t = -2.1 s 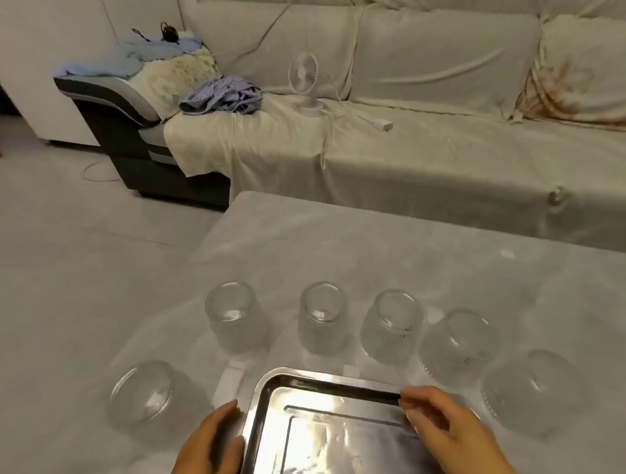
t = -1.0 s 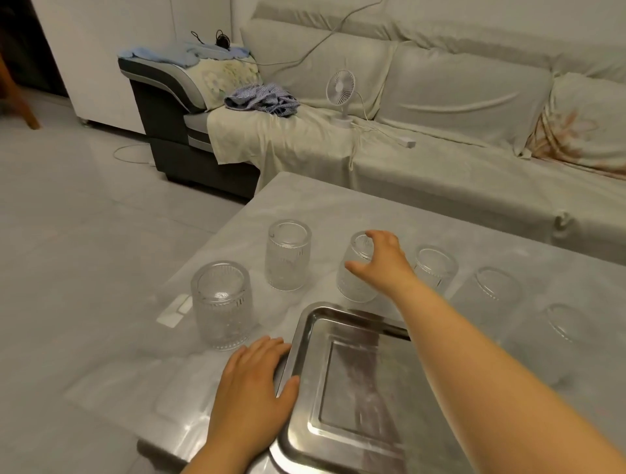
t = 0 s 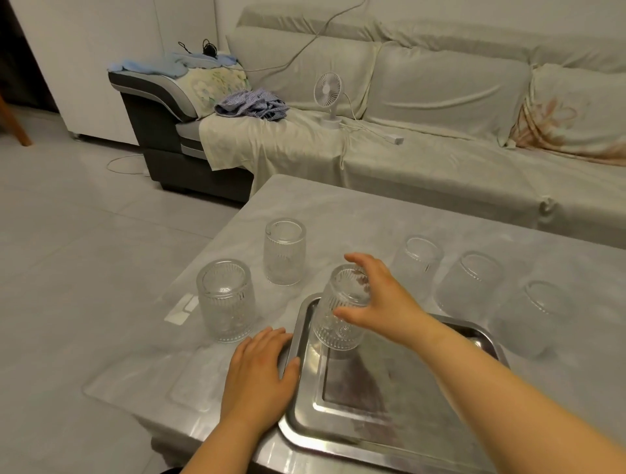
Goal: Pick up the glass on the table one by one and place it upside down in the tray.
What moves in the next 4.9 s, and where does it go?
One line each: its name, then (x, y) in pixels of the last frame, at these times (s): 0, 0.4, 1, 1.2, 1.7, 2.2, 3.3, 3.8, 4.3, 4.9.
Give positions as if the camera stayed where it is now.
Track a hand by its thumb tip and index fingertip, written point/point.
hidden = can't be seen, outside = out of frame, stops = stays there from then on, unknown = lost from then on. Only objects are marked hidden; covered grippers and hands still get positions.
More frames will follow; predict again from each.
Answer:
clear ribbed glass: (415, 268) (415, 268) (412, 267) (410, 267) (424, 261) (417, 331) stops
clear ribbed glass: (530, 318) (530, 318) (530, 318) (530, 318) (530, 318) (530, 318) (532, 318) (527, 328) (481, 352) (484, 349)
left hand: (296, 347)/(293, 319) (301, 348)/(294, 322) (319, 385)/(316, 362) (323, 387)/(318, 374) (318, 384)/(319, 360) (317, 380)/(316, 355) (368, 421)/(366, 426) (367, 421)/(364, 422) (368, 421)/(364, 424) (367, 417)/(360, 417)
right hand: (329, 308)/(338, 250) (321, 320)/(329, 266) (399, 256)/(417, 226) (396, 257)/(413, 229) (413, 253)/(434, 215) (404, 326)/(413, 272) (513, 304)/(546, 276) (513, 321)/(536, 271) (465, 346)/(477, 294) (463, 277)/(489, 243)

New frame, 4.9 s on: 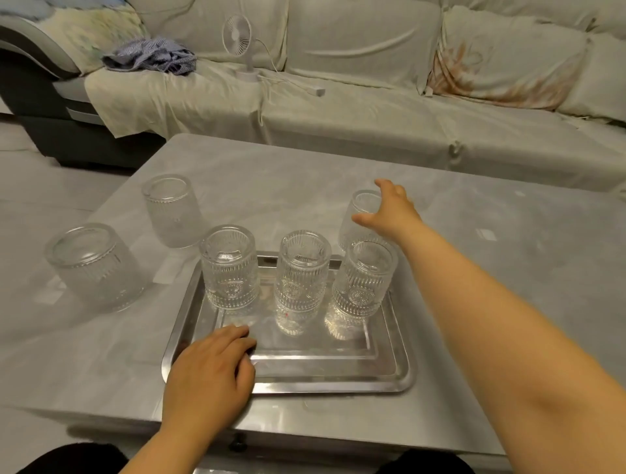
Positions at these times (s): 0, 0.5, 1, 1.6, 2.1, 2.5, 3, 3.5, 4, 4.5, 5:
clear ribbed glass: (361, 220) (377, 203) (314, 213) (221, 332) stops
clear ribbed glass: (96, 267) (96, 267) (96, 267) (96, 267) (96, 267) (96, 267) (87, 271) (46, 230) (294, 326) (292, 337) (291, 334)
left hand: (248, 355)/(252, 357) (247, 357)/(255, 359) (200, 377)/(177, 329) (186, 401)/(167, 329) (181, 402)/(170, 330) (105, 359)/(81, 329) (94, 368)/(94, 357) (124, 350)/(123, 314) (186, 359)/(172, 314) (185, 357)/(172, 315) (136, 319)/(120, 291)
right hand: (352, 214)/(376, 180) (365, 197)/(391, 167) (291, 226)/(311, 136) (187, 348)/(192, 272) (176, 332)/(188, 269) (103, 268)/(111, 212) (48, 279)/(65, 216) (24, 244)/(47, 154) (279, 339)/(273, 249) (281, 343)/(278, 274) (225, 244)/(234, 203)

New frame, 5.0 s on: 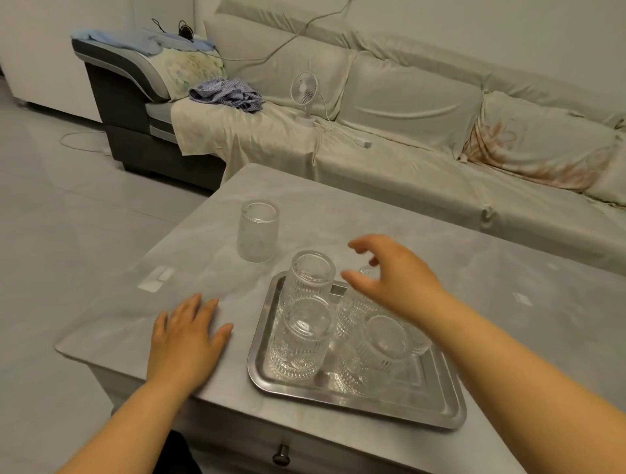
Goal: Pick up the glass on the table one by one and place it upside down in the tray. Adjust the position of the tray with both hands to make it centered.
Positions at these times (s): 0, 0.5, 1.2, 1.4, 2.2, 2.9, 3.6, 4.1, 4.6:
clear ribbed glass: (423, 314) (423, 314) (423, 314) (423, 314) (423, 314) (423, 314) (418, 306) (403, 301) (400, 304)
clear ribbed glass: (258, 231) (254, 232) (316, 181) (427, 238) (432, 369) (418, 363) (412, 361) stops
left hand: (228, 318)/(215, 292) (232, 317)/(217, 291) (240, 324)/(235, 299) (264, 342)/(265, 316) (295, 376)/(270, 320) (298, 380)/(269, 320) (304, 382)/(264, 315) (303, 383)/(262, 319) (284, 364)/(260, 319)
right hand: (337, 268)/(343, 236) (240, 226)/(257, 195) (302, 179)/(328, 121) (408, 246)/(439, 166) (424, 363)/(440, 313) (443, 363)/(430, 340) (449, 305)/(430, 299) (439, 304)/(413, 297) (479, 391)/(471, 369)

